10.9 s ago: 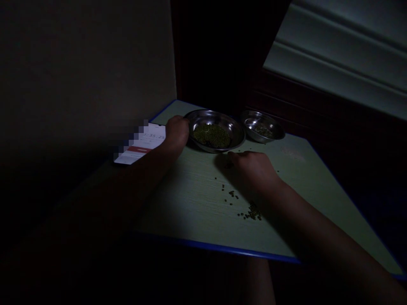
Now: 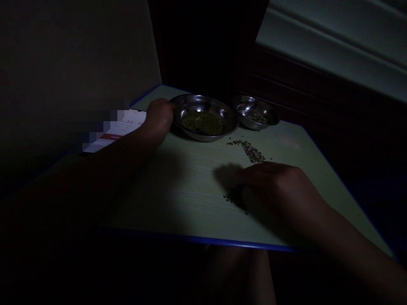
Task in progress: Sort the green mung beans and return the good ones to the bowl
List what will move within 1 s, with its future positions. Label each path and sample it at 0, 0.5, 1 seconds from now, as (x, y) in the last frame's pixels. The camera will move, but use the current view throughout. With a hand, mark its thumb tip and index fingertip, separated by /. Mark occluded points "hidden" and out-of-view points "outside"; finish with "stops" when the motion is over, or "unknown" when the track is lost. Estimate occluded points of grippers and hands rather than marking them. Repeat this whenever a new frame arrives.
right hand: (249, 180)/(236, 176) (238, 157)/(229, 159) (254, 146)/(250, 148)

